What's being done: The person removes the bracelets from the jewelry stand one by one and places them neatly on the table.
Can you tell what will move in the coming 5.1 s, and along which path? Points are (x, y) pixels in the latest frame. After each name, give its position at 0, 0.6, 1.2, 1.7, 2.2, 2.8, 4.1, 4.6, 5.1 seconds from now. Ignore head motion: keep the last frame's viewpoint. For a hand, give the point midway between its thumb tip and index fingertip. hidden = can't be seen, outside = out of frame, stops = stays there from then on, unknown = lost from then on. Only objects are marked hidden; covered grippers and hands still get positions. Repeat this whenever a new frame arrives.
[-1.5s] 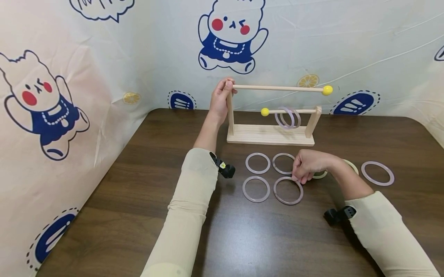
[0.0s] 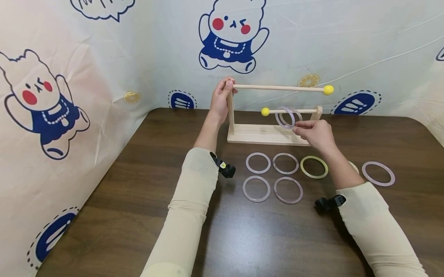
lavender bracelet: (285, 118) (284, 118) (283, 118) (283, 116) (281, 116) (277, 116) (269, 117) (272, 117) (275, 122)
right hand: (289, 127) (285, 120) (284, 119) (284, 116) (282, 116) (280, 117) (275, 114) (276, 115) (278, 119)

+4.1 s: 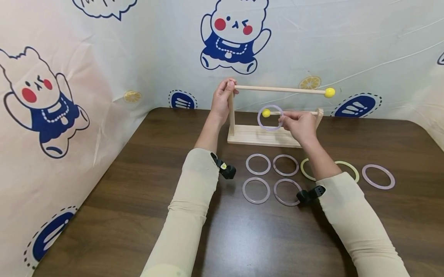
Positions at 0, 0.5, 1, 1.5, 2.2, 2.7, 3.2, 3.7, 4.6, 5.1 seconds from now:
lavender bracelet: (271, 118) (273, 118) (276, 123) (280, 130) (283, 136) (284, 142) (288, 149) (294, 156) (304, 170) (310, 176)
right hand: (276, 116) (277, 116) (279, 120) (284, 125) (286, 130) (286, 137) (291, 143) (295, 149) (302, 161) (308, 166)

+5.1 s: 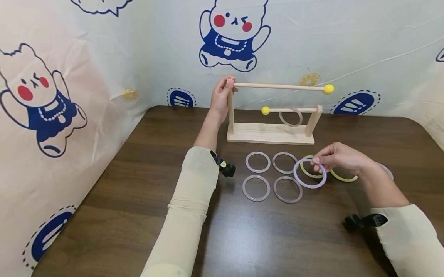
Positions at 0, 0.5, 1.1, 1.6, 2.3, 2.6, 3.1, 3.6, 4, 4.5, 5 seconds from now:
lavender bracelet: (309, 173) (314, 180) (319, 188) (321, 192) (322, 194) (323, 195) (324, 195) (322, 195) stops
right hand: (307, 163) (311, 170) (314, 177) (316, 182) (319, 183) (320, 184) (321, 183) (319, 181) (306, 150) (307, 141) (309, 133)

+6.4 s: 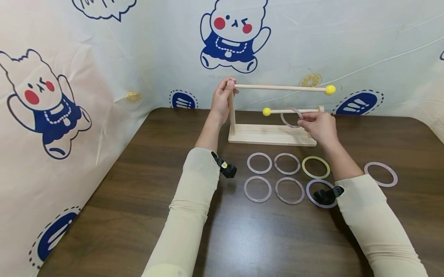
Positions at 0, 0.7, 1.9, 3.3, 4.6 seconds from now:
translucent pale pink bracelet: (292, 119) (288, 117) (278, 115) (274, 119) (289, 130)
right hand: (294, 119) (289, 118) (278, 116) (277, 116) (293, 127)

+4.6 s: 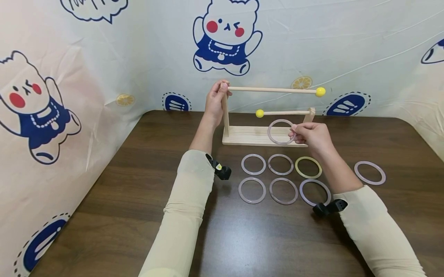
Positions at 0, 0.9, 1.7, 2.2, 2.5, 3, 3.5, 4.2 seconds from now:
translucent pale pink bracelet: (282, 132) (289, 142) (301, 153) (310, 160) (316, 165) (328, 171) (337, 177) (348, 189)
right hand: (285, 128) (291, 135) (302, 145) (311, 152) (316, 157) (328, 162) (337, 168) (347, 179)

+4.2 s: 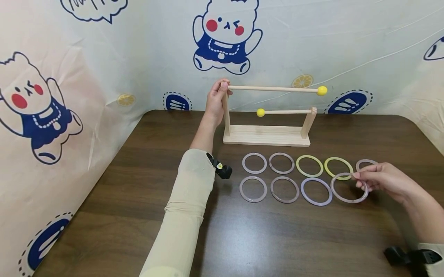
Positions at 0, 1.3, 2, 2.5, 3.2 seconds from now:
translucent pale pink bracelet: (349, 188) (353, 198) stops
right hand: (348, 178) (351, 189) (355, 190) (356, 190) (348, 176)

